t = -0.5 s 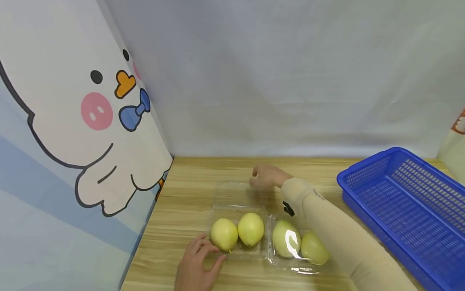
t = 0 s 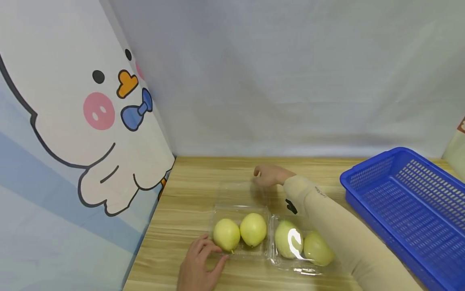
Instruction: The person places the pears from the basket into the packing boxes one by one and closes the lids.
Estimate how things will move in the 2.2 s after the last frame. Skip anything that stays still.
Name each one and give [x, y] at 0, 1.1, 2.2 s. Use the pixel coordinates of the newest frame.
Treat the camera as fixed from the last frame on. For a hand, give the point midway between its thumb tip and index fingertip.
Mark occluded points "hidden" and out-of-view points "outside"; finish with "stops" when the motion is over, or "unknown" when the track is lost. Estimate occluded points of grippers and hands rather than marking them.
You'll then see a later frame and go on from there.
clear plastic box lid: [242, 194] [236, 205] [238, 232]
left hand: [223, 249] [213, 235] [204, 234]
right hand: [250, 175] [257, 202] [265, 255]

